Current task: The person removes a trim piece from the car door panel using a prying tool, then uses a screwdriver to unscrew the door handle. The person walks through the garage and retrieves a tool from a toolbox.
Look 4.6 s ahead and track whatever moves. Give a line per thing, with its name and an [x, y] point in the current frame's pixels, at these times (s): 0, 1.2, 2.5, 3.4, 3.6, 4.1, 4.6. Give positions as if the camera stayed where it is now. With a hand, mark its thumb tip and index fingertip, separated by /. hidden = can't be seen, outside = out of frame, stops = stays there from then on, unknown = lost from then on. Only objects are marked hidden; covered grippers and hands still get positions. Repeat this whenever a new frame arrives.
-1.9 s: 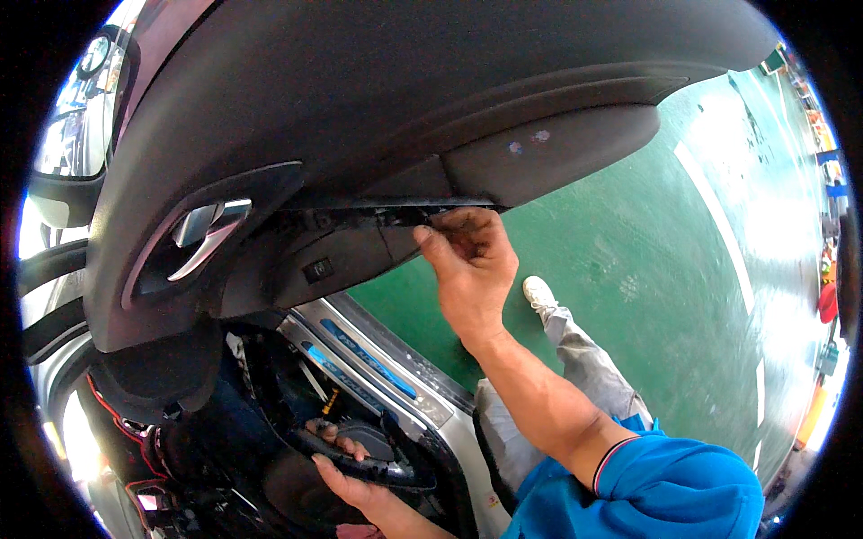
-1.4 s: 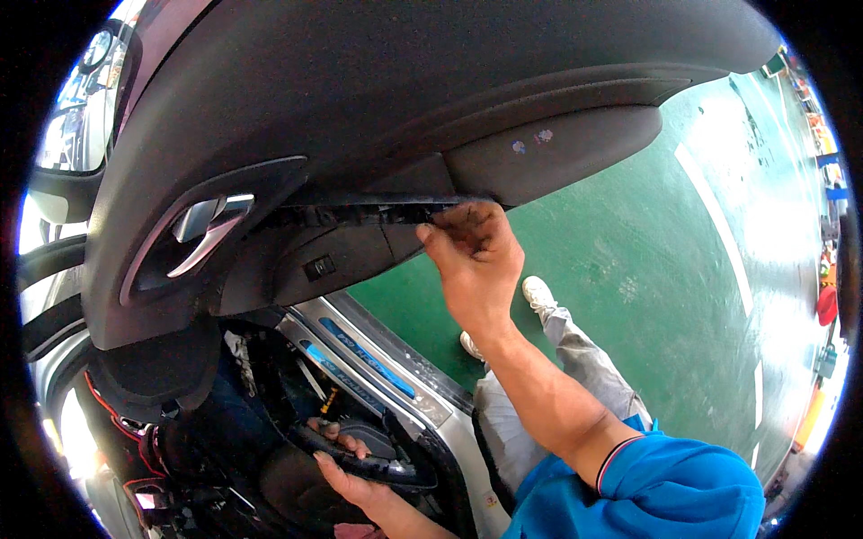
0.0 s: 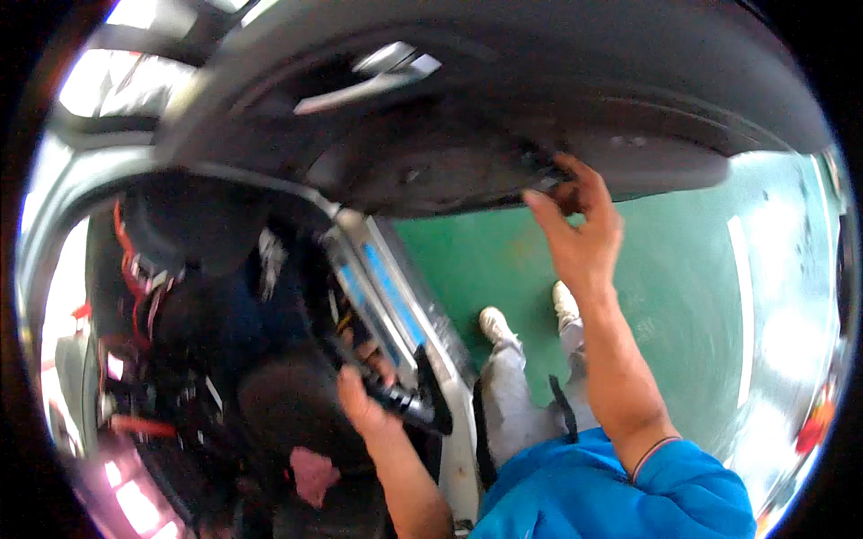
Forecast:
curved black plastic door trim piece: [340, 358] [371, 387] [353, 381] [314, 351] [314, 349] stops
left hand: [344, 371]/[347, 336] [402, 422]/[398, 384] [376, 407]/[368, 374] [327, 379]/[328, 348] [328, 377]/[330, 348] [334, 373]/[336, 344] [336, 371]/[338, 345]
right hand: [520, 204]/[535, 177] [382, 375]/[374, 362] [468, 206]/[470, 194] [472, 138]/[480, 134] stops

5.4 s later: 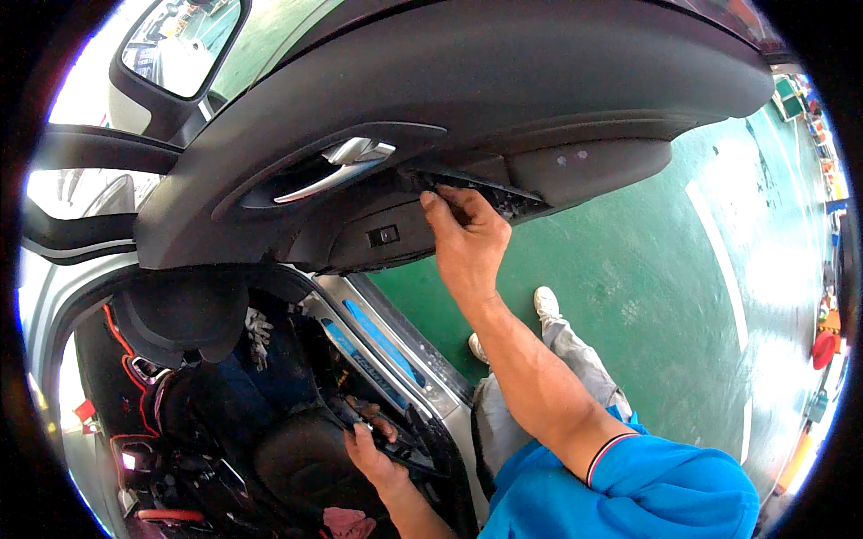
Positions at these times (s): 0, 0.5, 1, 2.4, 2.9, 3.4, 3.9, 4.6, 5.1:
curved black plastic door trim piece: [333, 404] [336, 403] [343, 423] [338, 522] [315, 518] [318, 520] [317, 502] [332, 506] [332, 506]
left hand: [358, 426]/[354, 402] [359, 424]/[366, 408] [363, 433]/[360, 412] [369, 511]/[362, 502] [338, 509]/[338, 506] [331, 519]/[323, 519] [333, 499]/[330, 499] [391, 453]/[382, 450] [472, 406]/[461, 402]
right hand: [432, 195]/[440, 192] [430, 193]/[438, 190] [462, 204]/[479, 179] [444, 184]/[460, 141] [460, 164]/[484, 114] [464, 168]/[485, 118] [468, 197]/[463, 139] [561, 182]/[552, 155] [564, 180]/[554, 162]

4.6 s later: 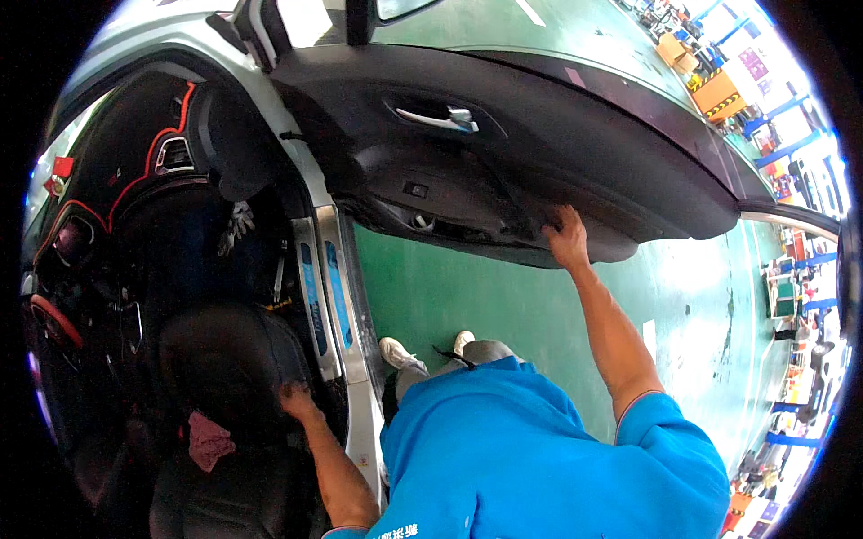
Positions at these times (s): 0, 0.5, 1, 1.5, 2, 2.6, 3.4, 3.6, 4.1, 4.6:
yellow and green screwdriver: [275, 306] [275, 306] [275, 306] [275, 306] [275, 306] [275, 306] [275, 306] [274, 302] [268, 297] [367, 248]
left hand: [295, 382]/[287, 377] [389, 374]/[380, 368] [338, 367]/[333, 363] [249, 317]/[234, 317] [249, 318]/[236, 320] [250, 320]/[237, 320] [250, 320]/[236, 320] [249, 321]/[235, 322] [244, 331]/[231, 332] [245, 320]/[232, 322]
right hand: [549, 229]/[552, 209] [551, 229]/[551, 214] [565, 233]/[570, 220] [323, 289]/[326, 285] [293, 275]/[294, 268] [289, 272]/[293, 265] [298, 300]/[290, 294] [294, 310]/[282, 305] [281, 310]/[281, 301] [385, 272]/[391, 251]

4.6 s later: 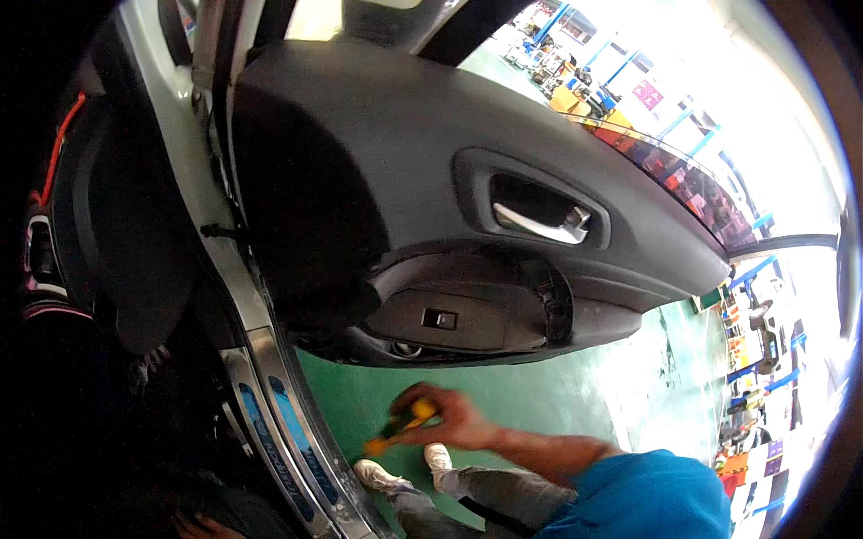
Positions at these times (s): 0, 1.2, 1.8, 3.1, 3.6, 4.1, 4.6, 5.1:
yellow and green screwdriver: [394, 430] [645, 327] [624, 373] [648, 380] [683, 338] [631, 343] [654, 381] [583, 410]
left hand: [197, 513]/[178, 511] [186, 485]/[162, 494] [194, 484]/[173, 490] [199, 490]/[180, 495] [198, 488]/[183, 493] [195, 485]/[180, 491] [196, 486]/[176, 489] [192, 509]/[168, 511]
right hand: [402, 442]/[395, 407] [645, 363]/[687, 380] [616, 423]/[648, 412] [635, 423]/[671, 427] [662, 386]/[712, 412] [634, 400]/[668, 377] [616, 427]/[625, 431] [563, 451]/[627, 445]

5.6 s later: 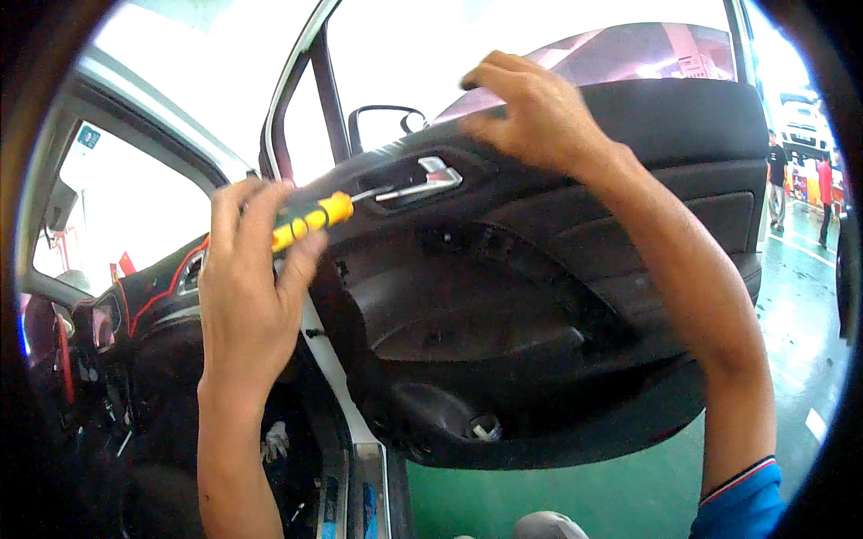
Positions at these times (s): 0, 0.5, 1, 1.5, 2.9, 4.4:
yellow and green screwdriver: [313, 220] [351, 204] [332, 219] [335, 216] [309, 210] [303, 203]
left hand: [300, 227]/[290, 184] [335, 226]/[328, 209] [331, 240]/[306, 196] [320, 239]/[327, 202] [296, 203]/[270, 189] [291, 188]/[271, 185]
right hand: [468, 122]/[470, 88] [508, 112]/[529, 103] stops

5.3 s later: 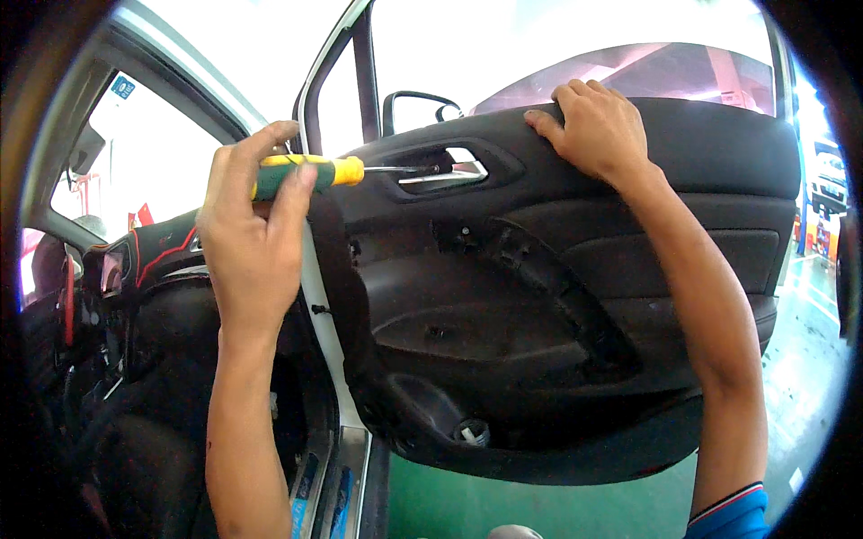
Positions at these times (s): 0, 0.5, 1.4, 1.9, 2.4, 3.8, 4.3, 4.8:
yellow and green screwdriver: [318, 174] [298, 182] [312, 184] [308, 184] [301, 187] [308, 184] stops
left hand: [305, 156]/[285, 136] [279, 155]/[264, 158] [305, 165]/[277, 144] [289, 159]/[262, 159] [281, 167]/[249, 152] [300, 171]/[264, 127] [310, 164]/[284, 151] [295, 157]/[270, 165]

